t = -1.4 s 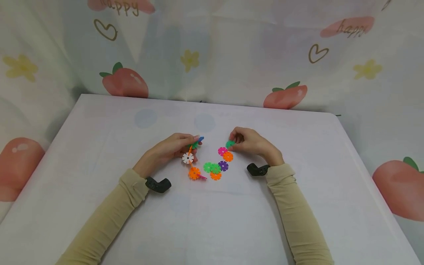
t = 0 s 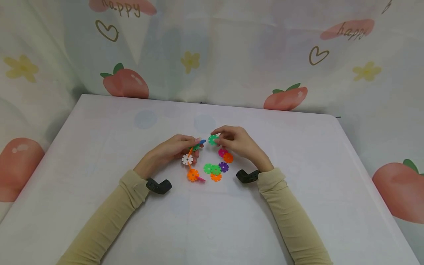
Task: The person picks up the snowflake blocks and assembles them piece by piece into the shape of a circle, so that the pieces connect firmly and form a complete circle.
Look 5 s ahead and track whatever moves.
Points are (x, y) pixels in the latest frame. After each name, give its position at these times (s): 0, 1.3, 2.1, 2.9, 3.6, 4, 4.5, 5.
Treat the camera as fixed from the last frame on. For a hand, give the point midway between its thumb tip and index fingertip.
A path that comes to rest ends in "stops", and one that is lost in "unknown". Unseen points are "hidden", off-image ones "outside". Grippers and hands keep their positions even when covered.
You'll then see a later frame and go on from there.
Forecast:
teal green snowflake block: (213, 140) (207, 145) (205, 144) (203, 142) stops
pink snowflake block: (223, 152) (223, 152) (223, 152) (223, 152) (222, 153) (222, 152) (222, 149) (215, 142)
right hand: (221, 139) (215, 142) (213, 141) (220, 147) (229, 149) (229, 151) (229, 147) (225, 142)

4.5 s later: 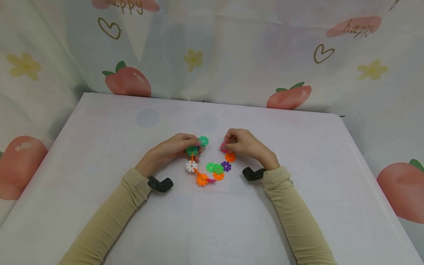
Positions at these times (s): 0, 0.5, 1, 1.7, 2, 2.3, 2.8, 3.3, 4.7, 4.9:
pink snowflake block: (225, 148) (218, 141) (214, 141) (210, 142) (211, 140) (206, 137) (208, 139) (208, 138) (208, 141) (208, 143)
light green snowflake block: (211, 167) (211, 167) (211, 167) (211, 167) (211, 167) (211, 167) (211, 167) (214, 156) (216, 142) (215, 143)
light green snowflake block: (218, 169) (218, 169) (218, 169) (218, 169) (218, 169) (218, 169) (219, 166) (221, 163) stops
right hand: (232, 146) (228, 141) (224, 142) (219, 143) (220, 142) (222, 147) (220, 167) (221, 159) (225, 145) (224, 146)

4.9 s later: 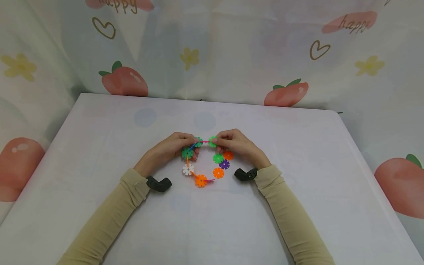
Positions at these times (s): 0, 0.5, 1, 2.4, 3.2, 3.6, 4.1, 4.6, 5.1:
teal green snowflake block: (198, 142) (198, 144) (198, 143) (198, 143) (197, 141) (195, 140) (190, 145) stops
light green snowflake block: (213, 141) (214, 145) (212, 144) (212, 144) (211, 141) (210, 137) (205, 137) stops
right hand: (221, 144) (221, 147) (220, 145) (219, 144) (219, 140) (219, 142) (223, 155) stops

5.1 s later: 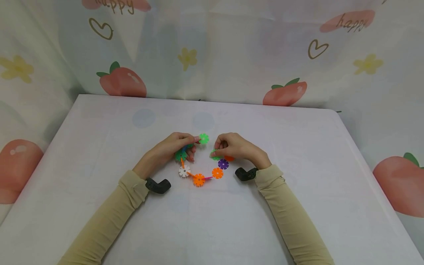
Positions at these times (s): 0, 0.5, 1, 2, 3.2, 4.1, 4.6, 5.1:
light green snowflake block: (215, 155) (215, 147) (212, 138) (207, 137) (203, 137) (202, 136) (202, 137) (206, 139)
left hand: (207, 144) (207, 143) (206, 143) (205, 141) (202, 139) (200, 138) (202, 139) (205, 141)
right hand: (222, 153) (223, 146) (221, 141) (215, 141) (210, 139) (208, 138) (210, 138) (220, 140)

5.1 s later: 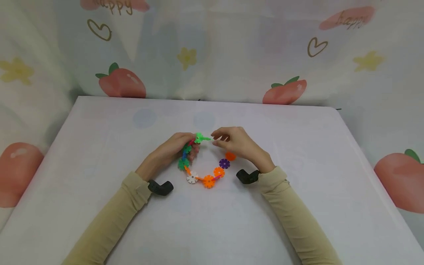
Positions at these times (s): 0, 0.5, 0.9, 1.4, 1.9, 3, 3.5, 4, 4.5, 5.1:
orange snowflake block: (231, 156) (231, 156) (231, 156) (225, 144) (215, 140) (214, 145) stops
left hand: (206, 141) (200, 145) (199, 146) (202, 146) (205, 141) stops
right hand: (221, 140) (238, 152) (240, 155) (233, 144) (224, 139) (222, 143) stops

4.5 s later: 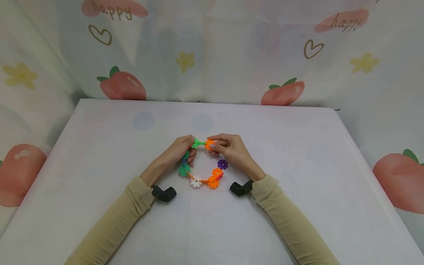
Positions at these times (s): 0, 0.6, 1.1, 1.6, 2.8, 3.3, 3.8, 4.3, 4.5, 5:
multicolored snowflake block chain: (196, 182) (196, 181) (196, 182) (204, 188) (204, 188) (205, 188) (211, 189) stops
teal green snowflake block: (187, 155) (186, 155) (186, 155) (182, 167) (182, 168) (182, 168) (187, 169) stops
light green snowflake block: (196, 144) (195, 143) (196, 143) (191, 153) (190, 155) (191, 155) (193, 155) stops
light green snowflake block: (202, 143) (201, 142) (201, 142) (197, 150) hidden hidden hidden hidden hidden hidden
purple snowflake block: (223, 164) (223, 164) (223, 164) (223, 164) (223, 164) (223, 163) (220, 148) (217, 147) stops
left hand: (202, 143) (202, 143) (204, 144) (210, 148) (208, 152) (209, 151) (210, 151) (213, 153) stops
right hand: (218, 143) (217, 143) (217, 141) (214, 145) (229, 159) (231, 162) (228, 154) (224, 152) (223, 153) (220, 152)

